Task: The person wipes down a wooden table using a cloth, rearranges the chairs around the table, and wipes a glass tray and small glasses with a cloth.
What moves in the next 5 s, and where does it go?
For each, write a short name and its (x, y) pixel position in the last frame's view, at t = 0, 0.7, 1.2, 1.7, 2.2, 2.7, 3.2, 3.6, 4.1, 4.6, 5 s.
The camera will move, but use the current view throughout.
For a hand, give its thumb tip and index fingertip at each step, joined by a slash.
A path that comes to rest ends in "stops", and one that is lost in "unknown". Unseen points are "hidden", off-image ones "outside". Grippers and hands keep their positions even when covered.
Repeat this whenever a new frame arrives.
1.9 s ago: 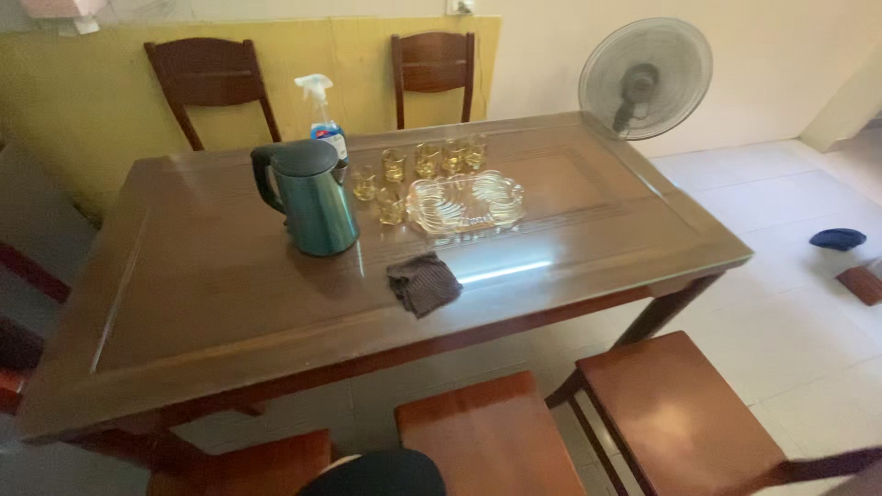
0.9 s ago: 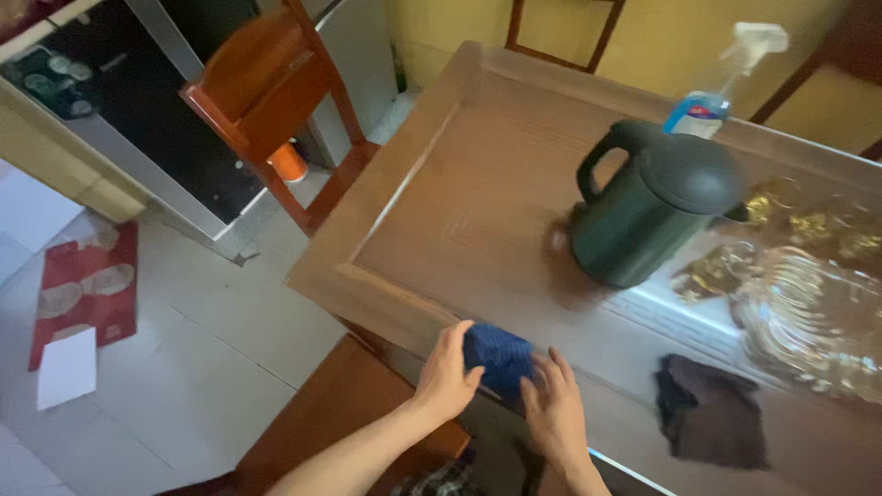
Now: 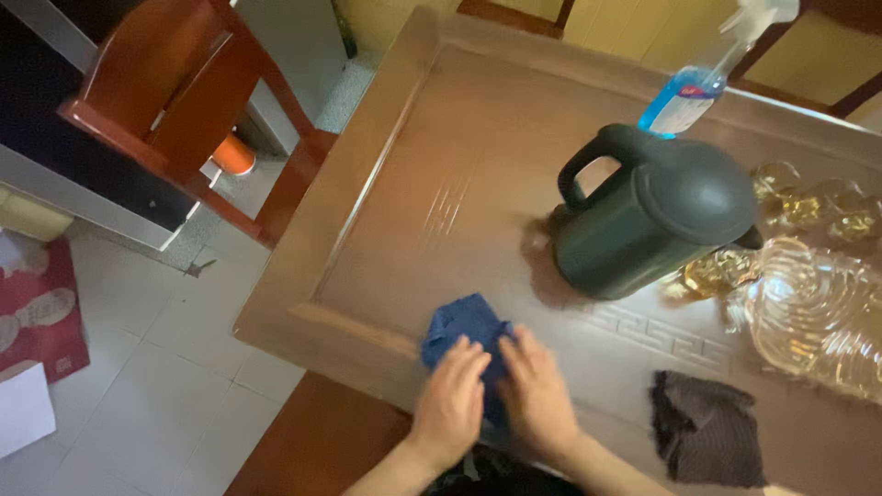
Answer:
blue cloth: (471, 351) (434, 317) (313, 334) (289, 300) (413, 331) (412, 299) (428, 306) (389, 276) (363, 181) (427, 103) (467, 34)
left hand: (471, 378)/(470, 344) (467, 351)/(452, 315) (352, 341)/(321, 316) (325, 303)/(301, 281) (461, 358)/(431, 320) (448, 314)/(426, 279) (466, 329)/(437, 296) (402, 300)/(397, 272) (380, 210)/(367, 183) (433, 116)/(427, 93) (481, 39)/(475, 22)
right hand: (505, 382)/(506, 336) (469, 349)/(459, 310) (359, 344)/(335, 309) (330, 305)/(312, 273) (457, 358)/(444, 314) (450, 314)/(437, 275) (468, 335)/(453, 292) (407, 304)/(407, 264) (387, 209)/(385, 176) (443, 127)/(441, 102) (484, 43)/(487, 27)

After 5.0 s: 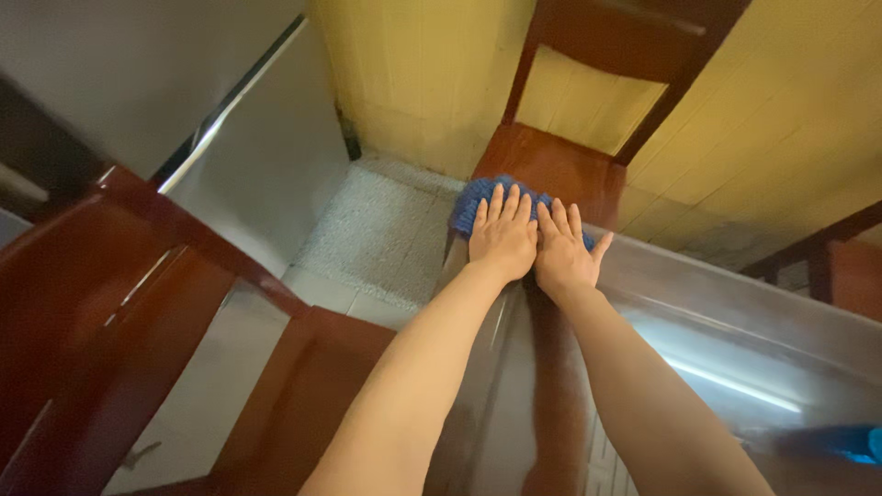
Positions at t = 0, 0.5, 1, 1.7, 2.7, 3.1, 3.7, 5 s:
blue cloth: (513, 214) (561, 309) (580, 261) (524, 465) (622, 365) outside (558, 434) (442, 473)
left hand: (534, 227)/(525, 196) (577, 345)/(584, 304) (606, 281)/(610, 249) outside/(559, 476) (638, 412)/(657, 374) outside outside/(586, 472) outside
right hand: (539, 235)/(542, 207) (581, 351)/(604, 320) (612, 288)/(632, 261) outside/(584, 482) (642, 417)/(674, 394) outside outside/(610, 474) outside

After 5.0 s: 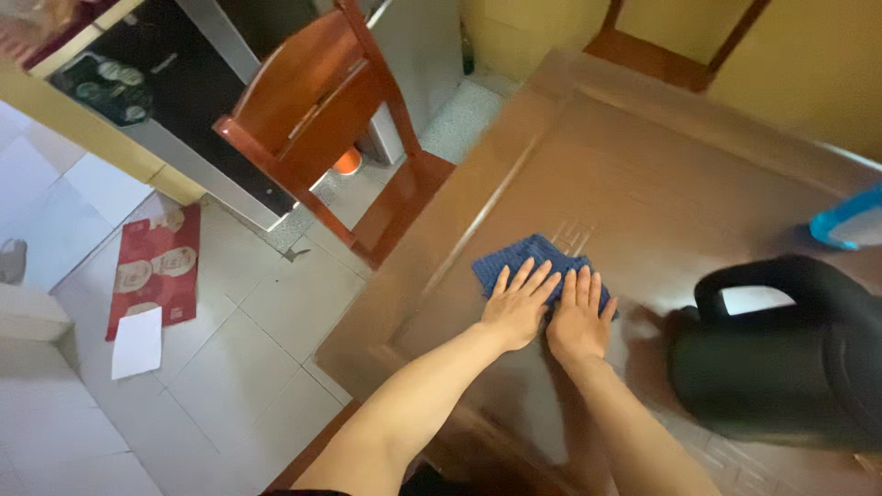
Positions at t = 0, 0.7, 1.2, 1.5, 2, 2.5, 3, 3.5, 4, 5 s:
blue cloth: (537, 273) (440, 325) (427, 375) (410, 337) (469, 368) (538, 387) (533, 382) (533, 382) (537, 370) (554, 442)
dark green kettle: (779, 365) (779, 365) (779, 365) (779, 365) (779, 365) (779, 365) (794, 352) outside outside outside
left hand: (545, 313)/(557, 276) (453, 366)/(452, 325) (440, 422)/(436, 379) (426, 378)/(420, 338) (484, 433)/(480, 376) (571, 458)/(574, 398) (786, 439)/(739, 324) (804, 462)/(775, 350) (544, 414)/(553, 376) outside/(574, 481)
right hand: (558, 307)/(572, 274) (467, 357)/(466, 317) (457, 411)/(450, 368) (445, 367)/(435, 328) (506, 413)/(498, 372) (593, 451)/(606, 416) (748, 436)/(864, 446) (769, 461)/(876, 474) (570, 448)/(569, 408) outside/(585, 486)

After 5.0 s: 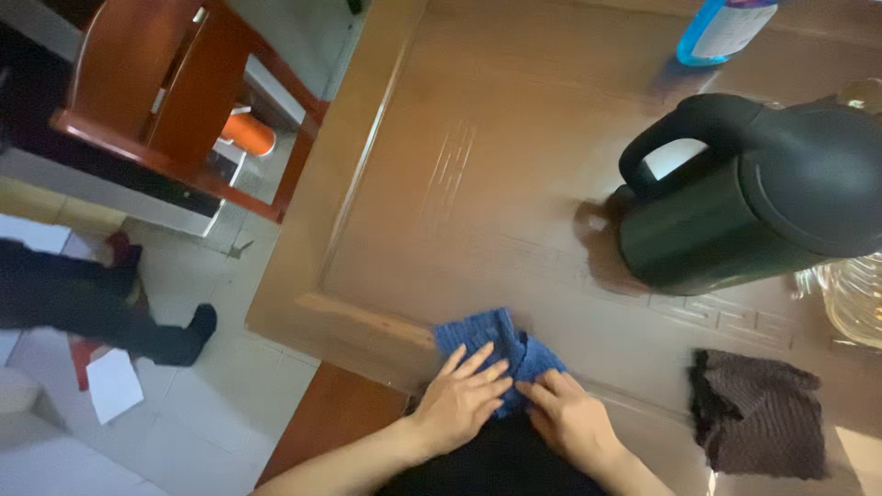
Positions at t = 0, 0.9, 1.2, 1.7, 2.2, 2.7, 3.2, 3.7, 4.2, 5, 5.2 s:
blue cloth: (496, 355) (520, 249) (567, 166) (606, 83) (584, 126) (504, 242) (557, 90) (561, 72) (501, 227) (505, 221) (496, 296)
left hand: (500, 405)/(510, 378) (515, 281)/(524, 249) (556, 183)/(571, 153) (601, 84)/(618, 61) (566, 137)/(589, 111) (486, 258)/(501, 225) (538, 104)/(557, 75) (550, 80)/(565, 56) (474, 251)/(494, 221) (477, 254)/(502, 228) (472, 329)/(497, 304)
right hand: (534, 406)/(521, 380) (543, 285)/(535, 252) (574, 189)/(582, 159) (603, 94)/(627, 76) (587, 160)/(596, 128) (523, 274)/(514, 237) (566, 104)/(565, 79) (573, 85)/(573, 63) (515, 261)/(507, 228) (517, 264)/(510, 235) (517, 337)/(514, 311)

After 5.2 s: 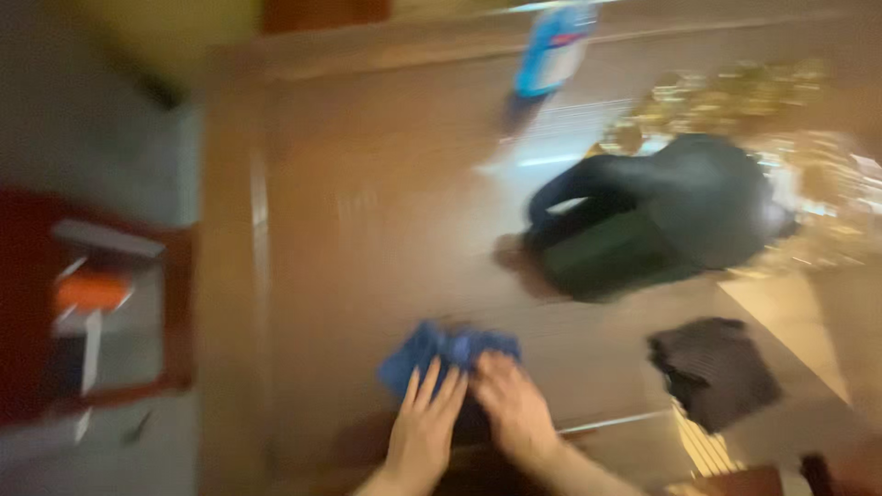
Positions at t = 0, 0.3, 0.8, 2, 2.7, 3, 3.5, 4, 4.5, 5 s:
blue cloth: (449, 358) (544, 383) (586, 397) (654, 364) (791, 352) (791, 357) (808, 312) (834, 354) (840, 358) (797, 350)
dark brown cloth: (714, 372) (714, 372) (685, 349) (497, 342) stops
left hand: (450, 412)/(460, 372) (528, 438)/(544, 403) (583, 422)/(571, 393) (612, 394)/(600, 351) (727, 368)/(732, 325) (743, 389)/(744, 342) (739, 331)/(750, 294) (771, 380)/(780, 338) (760, 374)/(776, 336) (721, 379)/(731, 333)
right hand: (495, 393)/(479, 370) (567, 431)/(556, 406) (668, 382)/(677, 340) (638, 386)/(628, 357) (752, 368)/(755, 341) (762, 387)/(761, 353) (765, 329)/(777, 300) (796, 378)/(798, 344) (783, 372)/(804, 342) (751, 364)/(755, 331)

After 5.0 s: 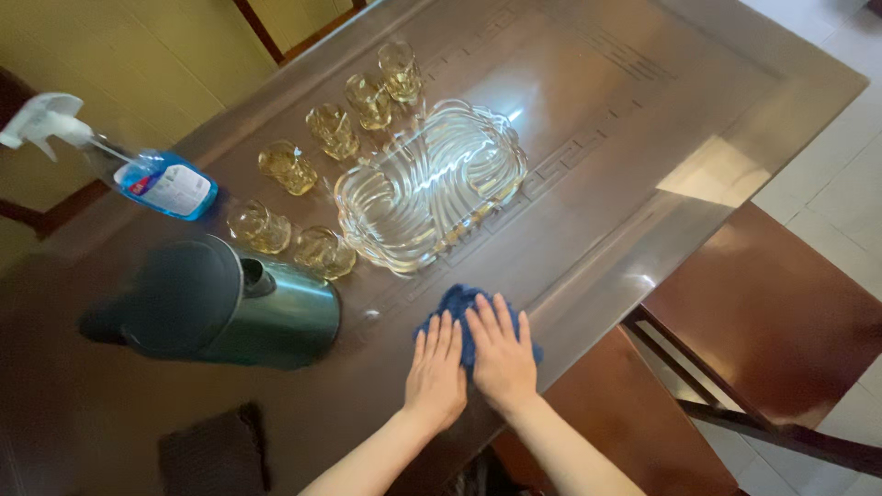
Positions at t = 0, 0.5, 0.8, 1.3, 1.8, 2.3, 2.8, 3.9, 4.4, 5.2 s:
blue cloth: (474, 328) (486, 299) (486, 325) (525, 421) stops
wooden chair: (627, 420) (627, 420) (627, 420) (585, 477) outside outside outside outside stops
left hand: (461, 371)/(453, 322) (476, 335)/(470, 292) (475, 351)/(470, 306) outside outside outside outside outside outside outside
right hand: (475, 346)/(468, 313) (492, 329)/(494, 295) (492, 349)/(490, 317) outside outside outside outside outside outside outside

